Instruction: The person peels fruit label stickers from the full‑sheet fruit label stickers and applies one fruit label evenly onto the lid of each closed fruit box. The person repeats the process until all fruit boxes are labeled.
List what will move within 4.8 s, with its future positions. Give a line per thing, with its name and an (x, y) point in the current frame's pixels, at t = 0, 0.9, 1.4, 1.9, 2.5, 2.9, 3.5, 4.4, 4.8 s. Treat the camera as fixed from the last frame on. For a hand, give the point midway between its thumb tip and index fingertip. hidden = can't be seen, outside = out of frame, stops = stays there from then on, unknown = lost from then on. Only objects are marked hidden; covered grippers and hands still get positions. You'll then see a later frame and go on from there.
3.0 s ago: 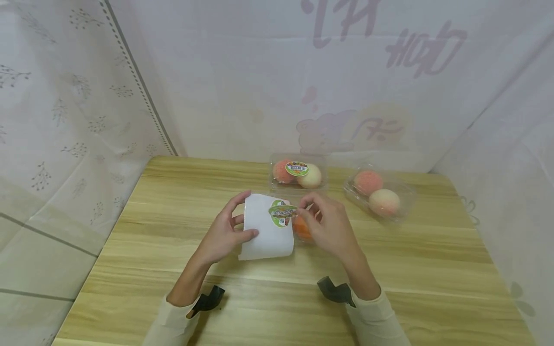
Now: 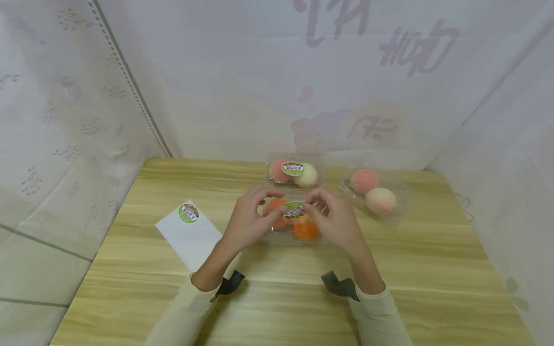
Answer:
oval fruit label sticker: (293, 209) (290, 210) (285, 198) (289, 196) (291, 203) (288, 201) (291, 201) (291, 205) (291, 208)
right hand: (316, 206) (307, 206) (298, 207) (313, 198) (313, 198) (310, 199) (312, 199) (310, 202) (309, 205)

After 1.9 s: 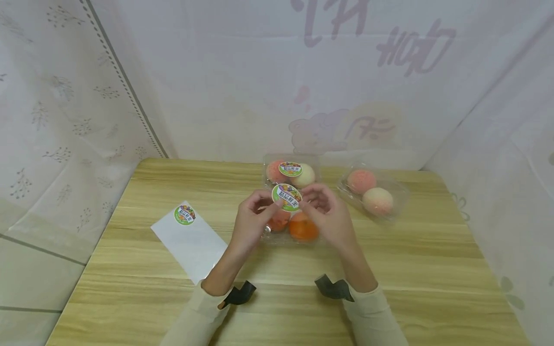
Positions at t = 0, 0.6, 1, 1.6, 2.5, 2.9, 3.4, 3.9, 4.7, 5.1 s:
oval fruit label sticker: (287, 197) (289, 205) (286, 202) (289, 202) (289, 206) (289, 210) stops
right hand: (311, 199) (312, 199) (308, 200) (311, 200) (309, 203) (307, 206) stops

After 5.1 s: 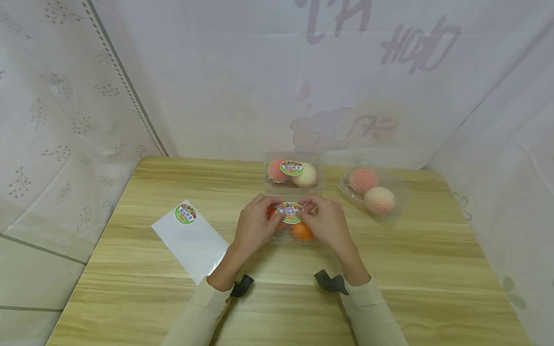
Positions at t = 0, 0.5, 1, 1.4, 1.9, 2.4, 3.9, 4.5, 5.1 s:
oval fruit label sticker: (291, 212) (291, 212) (292, 213) (291, 212) (291, 212) (290, 212) (290, 213) (289, 214) (272, 212)
clear box of oranges: (290, 221) (290, 221) (290, 221) (290, 221) (290, 221) (290, 221) (290, 221) (291, 220) (274, 219)
left hand: (293, 210) (294, 210) (294, 212) (292, 213) (290, 213) (289, 213) (272, 215) (275, 225) (258, 224)
right hand: (307, 209) (303, 213) (302, 215) (304, 215) (306, 215) (306, 215) (333, 217) (328, 229) (311, 230)

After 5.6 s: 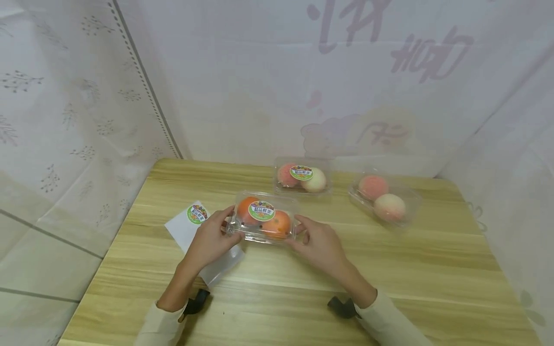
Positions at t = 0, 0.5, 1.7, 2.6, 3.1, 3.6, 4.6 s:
oval fruit label sticker: (261, 210) (247, 205) (233, 192) (232, 178) stops
clear box of oranges: (264, 218) (249, 212) (236, 198) (233, 186) stops
left hand: (248, 221) (231, 214) (221, 206) (222, 196) (222, 193) (222, 193) (301, 209)
right hand: (300, 230) (282, 225) (271, 205) (270, 192) (271, 190) (273, 193) (356, 204)

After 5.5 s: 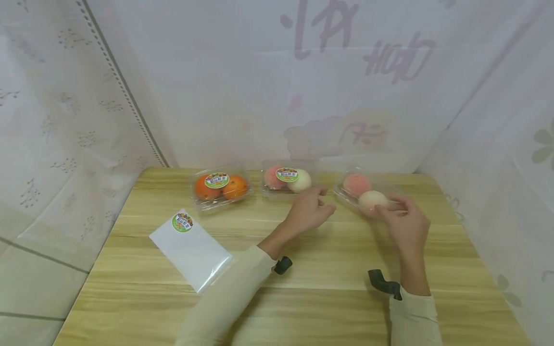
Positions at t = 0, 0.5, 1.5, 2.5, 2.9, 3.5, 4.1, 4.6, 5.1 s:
unlabeled clear box of peaches: (366, 195) (366, 194) (367, 196) (365, 207) (360, 211) (356, 219) (347, 226) (327, 228) (307, 228)
left hand: (341, 197) (349, 194) (352, 196) (348, 200) (346, 204) (342, 214) (333, 224) (312, 228) (292, 228)
right hand: (395, 201) (402, 204) (402, 209) (404, 217) (401, 219) (395, 223) (389, 228) (367, 228) (347, 228)

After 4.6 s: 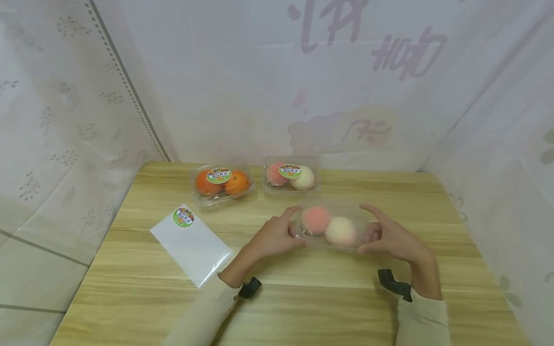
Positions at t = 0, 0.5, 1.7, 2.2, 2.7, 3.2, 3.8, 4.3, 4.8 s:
white sticker backing sheet: (191, 244) (191, 244) (191, 244) (191, 244) (191, 244) (194, 244) (194, 247) (202, 252) (213, 253)
unlabeled clear box of peaches: (330, 226) (310, 226) (289, 225) stops
left hand: (314, 225) (294, 226) (272, 227) (254, 219) (201, 210) (183, 223) (186, 225) (200, 226) (217, 227)
right hand: (370, 226) (350, 226) (326, 225) stops

